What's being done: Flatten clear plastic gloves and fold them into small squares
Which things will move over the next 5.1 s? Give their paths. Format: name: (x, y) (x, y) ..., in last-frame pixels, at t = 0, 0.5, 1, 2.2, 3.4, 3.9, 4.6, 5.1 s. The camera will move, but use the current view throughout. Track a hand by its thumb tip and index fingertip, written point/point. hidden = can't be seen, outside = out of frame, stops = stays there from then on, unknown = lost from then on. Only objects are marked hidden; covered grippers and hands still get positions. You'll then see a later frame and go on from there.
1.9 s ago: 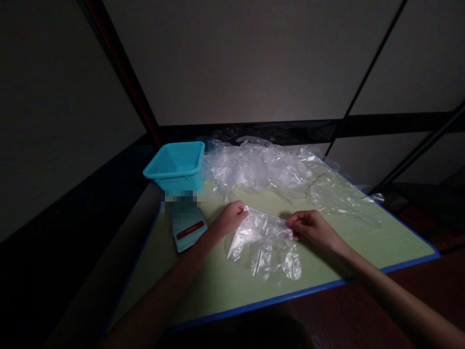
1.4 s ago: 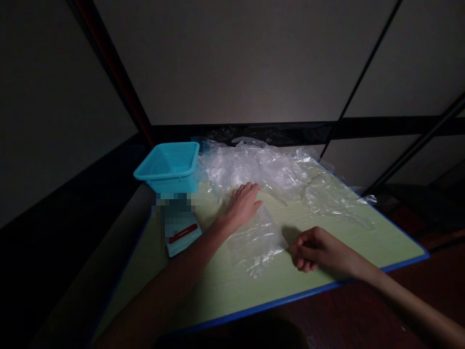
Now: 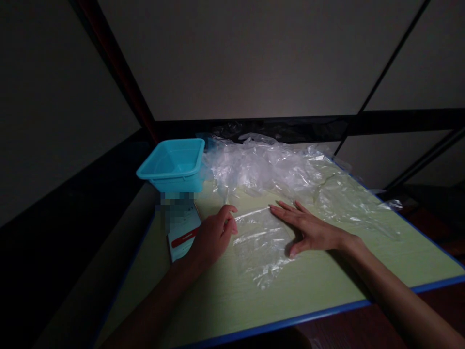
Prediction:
clear plastic glove: (262, 240) (262, 240) (261, 242) (269, 253) (261, 240) stops
left hand: (231, 221)/(239, 215) (235, 226)/(240, 216) (236, 227)/(240, 215) (288, 242)/(272, 211) (270, 266)/(251, 217) (268, 264)/(251, 217) unknown

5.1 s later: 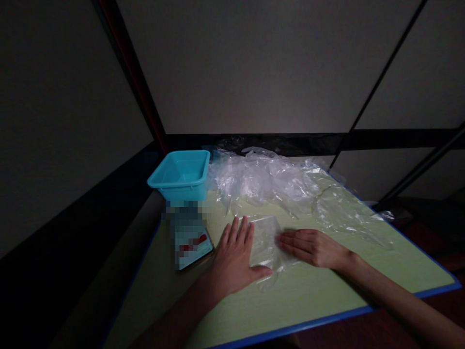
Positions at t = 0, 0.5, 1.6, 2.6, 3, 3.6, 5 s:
clear plastic glove: (267, 248) (266, 247) (263, 244) (261, 244) (261, 239) (259, 231) (259, 229)
right hand: (293, 253)/(277, 247) (292, 251)/(278, 245) (289, 251)/(276, 245) (292, 246)/(276, 243) (285, 234)/(277, 239) (276, 223)/(273, 212) (279, 220)/(278, 210)

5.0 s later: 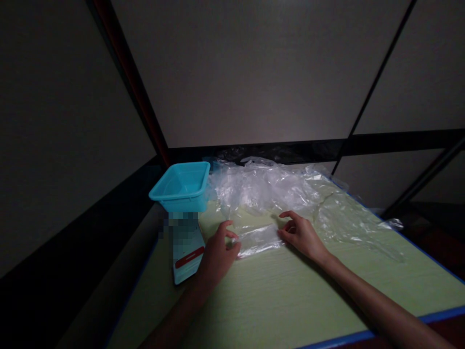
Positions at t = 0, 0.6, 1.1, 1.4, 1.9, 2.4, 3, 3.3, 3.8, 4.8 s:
clear plastic glove: (259, 240) (261, 236) (255, 234) (259, 233) (257, 232) (256, 231) (255, 231) (256, 230) (257, 229) (262, 237)
left hand: (237, 242)/(234, 224) (248, 251)/(256, 246) (245, 254)/(253, 247) (267, 266)/(272, 239) (273, 277)/(280, 242) unknown
right hand: (280, 231)/(278, 219) (282, 227)/(280, 218) (290, 234)/(279, 220) (295, 250)/(286, 248) (290, 257)/(280, 245) (289, 257)/(280, 245) (289, 257)/(279, 240) stops

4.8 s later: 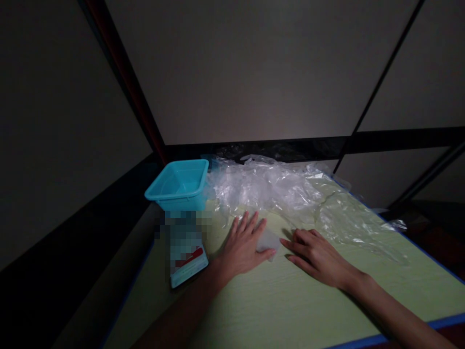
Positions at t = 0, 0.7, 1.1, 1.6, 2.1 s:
left hand: (272, 252)/(266, 221) (271, 261)/(276, 264) (263, 252)/(271, 257) (261, 266)/(263, 267) (261, 269)/(262, 263)
right hand: (289, 259)/(279, 242) (289, 255)/(283, 240) (289, 259)/(284, 251) (287, 260)/(285, 261) (278, 268)/(282, 274)

